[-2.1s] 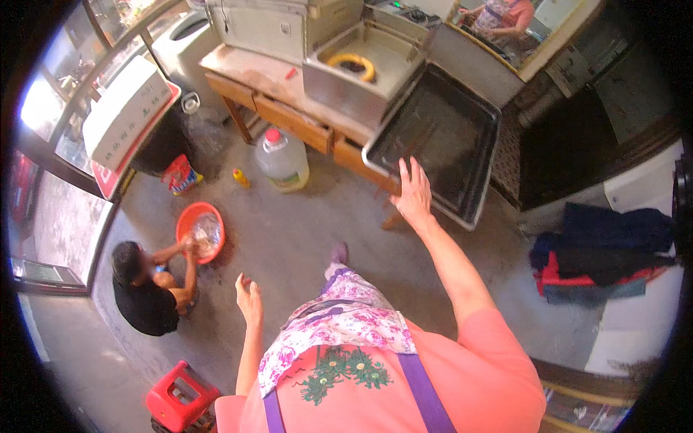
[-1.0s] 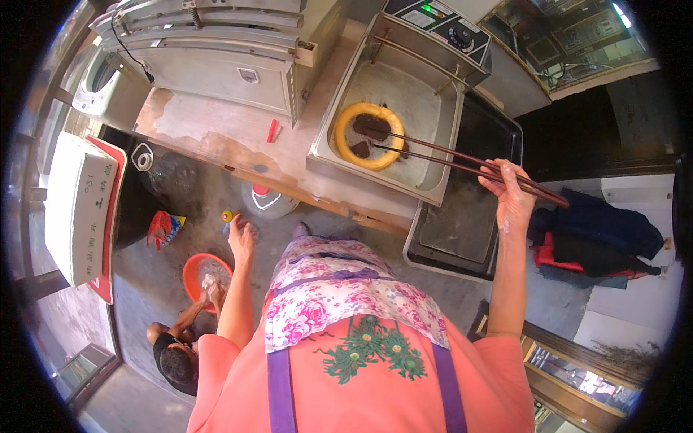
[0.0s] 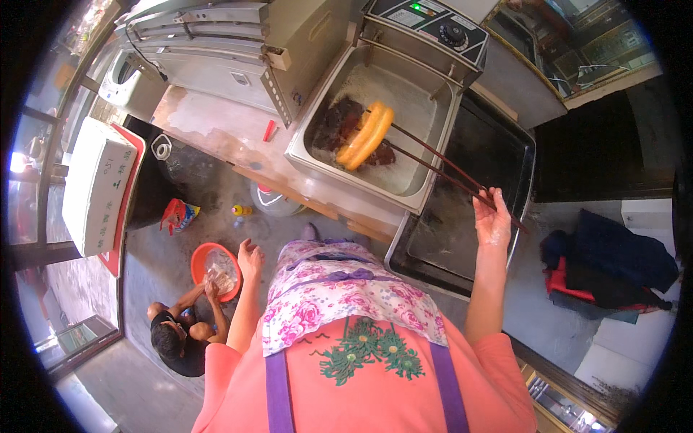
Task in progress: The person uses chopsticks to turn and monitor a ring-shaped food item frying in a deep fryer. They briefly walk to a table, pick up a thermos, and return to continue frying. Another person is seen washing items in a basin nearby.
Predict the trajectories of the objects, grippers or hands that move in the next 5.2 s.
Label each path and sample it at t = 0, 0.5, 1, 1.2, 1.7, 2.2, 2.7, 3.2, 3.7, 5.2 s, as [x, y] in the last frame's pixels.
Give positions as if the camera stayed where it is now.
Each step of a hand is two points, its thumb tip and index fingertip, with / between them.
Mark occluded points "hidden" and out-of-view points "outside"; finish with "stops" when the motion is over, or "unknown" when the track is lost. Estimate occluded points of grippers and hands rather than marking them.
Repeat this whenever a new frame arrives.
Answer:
pair of long dark red chopsticks: [453, 175] [516, 193] [479, 167] [471, 162] [452, 141] [456, 134] [436, 123] [438, 134] [428, 123] [435, 133]
left hand: [256, 249]/[249, 239] [265, 243]/[262, 235] [259, 257]/[257, 252] [258, 261]/[256, 256] [262, 260]/[260, 255] [262, 264]/[260, 259] [264, 265]/[262, 260] [262, 264]/[259, 258] [263, 260]/[262, 254] [259, 265]/[258, 259]
right hand: [499, 192]/[493, 190] [569, 196]/[562, 191] [502, 153]/[494, 151] [492, 148]/[483, 147] [446, 120]/[440, 106] [460, 110]/[452, 104] [426, 109]/[418, 103] [433, 116]/[426, 103] [412, 109]/[403, 104] [419, 118]/[411, 105]

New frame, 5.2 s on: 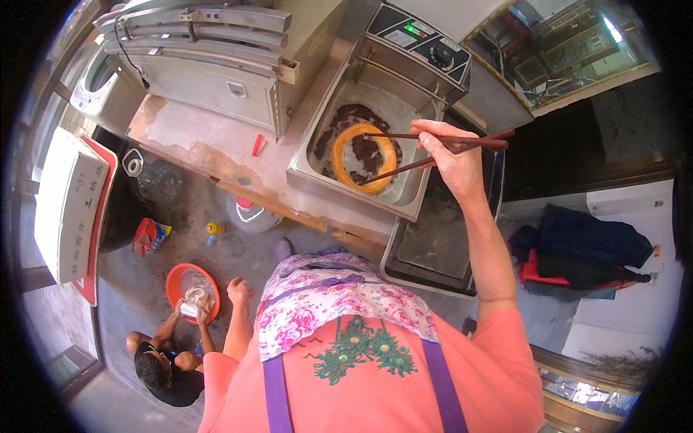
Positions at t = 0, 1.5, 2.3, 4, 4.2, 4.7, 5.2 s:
pair of long dark red chopsticks: [437, 148] [418, 248] hidden hidden hidden hidden hidden
left hand: [244, 283]/[241, 277] [261, 318]/[258, 313] [350, 399]/[344, 397] outside outside outside outside
right hand: [424, 135]/[416, 123] [403, 269]/[413, 256] [374, 338]/[357, 339] outside outside outside outside

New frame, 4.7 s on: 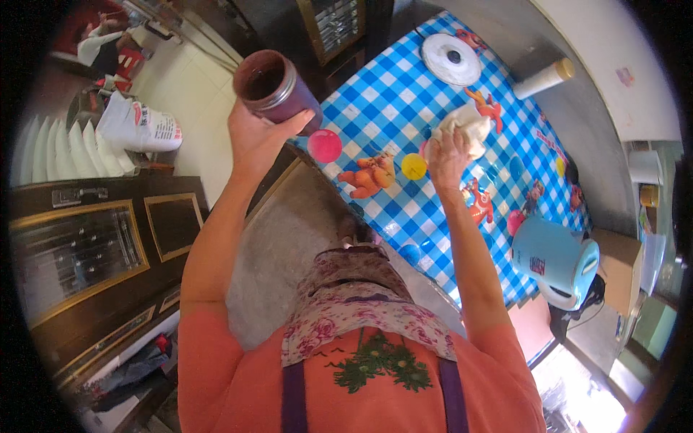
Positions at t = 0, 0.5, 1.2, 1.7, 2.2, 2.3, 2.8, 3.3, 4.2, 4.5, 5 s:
maroon thermos cup: [278, 93] [231, 129] [288, 115] [388, 105] [521, 360] [498, 431] outside outside outside outside [663, 249]
cream wiping cloth: [460, 132] [273, 174] [503, 152] [381, 204] [485, 235] stops
left hand: [308, 116]/[280, 80] [263, 145]/[228, 120] [317, 143]/[296, 100] [406, 162]/[401, 99] [476, 387]/[561, 335] [454, 432]/[540, 415] outside outside outside outside [658, 265]/[668, 241]
right hand: [435, 143]/[445, 129] [278, 190]/[270, 180] [488, 176]/[487, 164] [383, 242]/[381, 222] [435, 300]/[447, 293] [423, 315]/[429, 309] [354, 370]/[355, 368] [345, 362]/[345, 359] [345, 365]/[346, 362] [346, 374]/[346, 370] unknown

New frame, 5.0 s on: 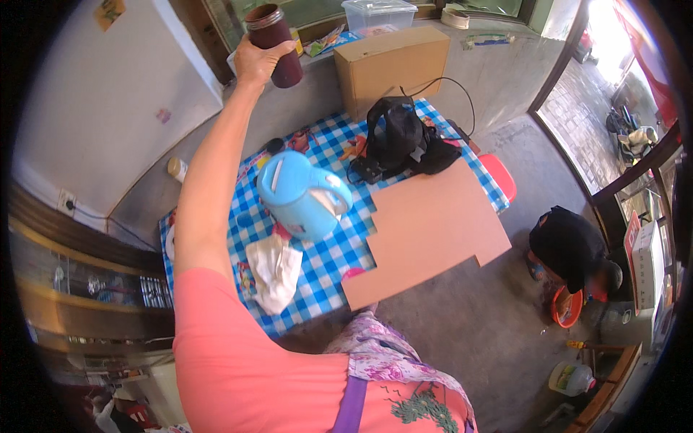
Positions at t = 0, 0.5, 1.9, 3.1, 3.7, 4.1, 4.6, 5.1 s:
maroon thermos cup: [274, 47] [275, 45] [315, 52] hidden hidden hidden hidden hidden
left hand: [292, 46]/[271, 37] [289, 39]/[264, 40] [375, 55]/[356, 37] [536, 384]/[538, 379] [547, 363]/[545, 359] [568, 374]/[565, 373] [589, 376]/[588, 374] [582, 374]/[579, 375]

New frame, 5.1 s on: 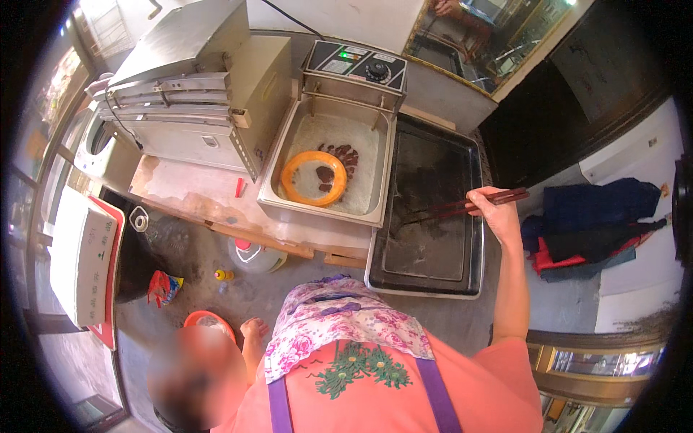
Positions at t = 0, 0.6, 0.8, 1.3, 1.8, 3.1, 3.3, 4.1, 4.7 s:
pair of long dark red chopsticks: [460, 208] [459, 190] [459, 189] [463, 191] [477, 198] [480, 192] [481, 191] [480, 191] [495, 194]
left hand: [255, 317]/[258, 316] [258, 316]/[257, 313] [258, 320]/[257, 317] [260, 318]/[259, 315] [264, 319]/[263, 315] [273, 330]/[272, 326] [272, 329]/[271, 325] [271, 326]/[271, 322] [267, 307]/[255, 299]
right hand: [473, 193]/[471, 196] [472, 167]/[470, 171] [470, 167]/[468, 171] [473, 170]/[471, 173] [490, 178]/[487, 178] unknown

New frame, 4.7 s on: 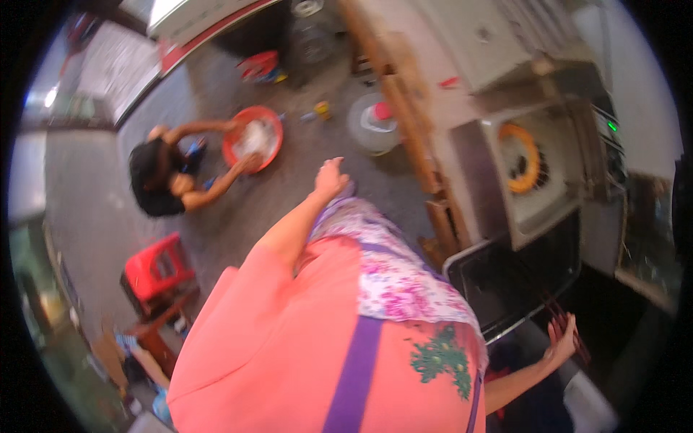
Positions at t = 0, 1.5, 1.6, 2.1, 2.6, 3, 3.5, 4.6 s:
pair of long dark red chopsticks: [561, 319] [572, 327] [582, 314] [561, 245] [555, 239] [560, 236] [556, 229] [559, 236]
left hand: [343, 176]/[341, 159] [410, 179]/[438, 151] stops
right hand: [573, 315]/[570, 313] [585, 340]/[581, 333] [591, 350]/[589, 339] [582, 272]/[579, 262] [577, 265]/[575, 256] [582, 275]/[580, 266] [572, 262]/[571, 250] [578, 277]/[574, 258]

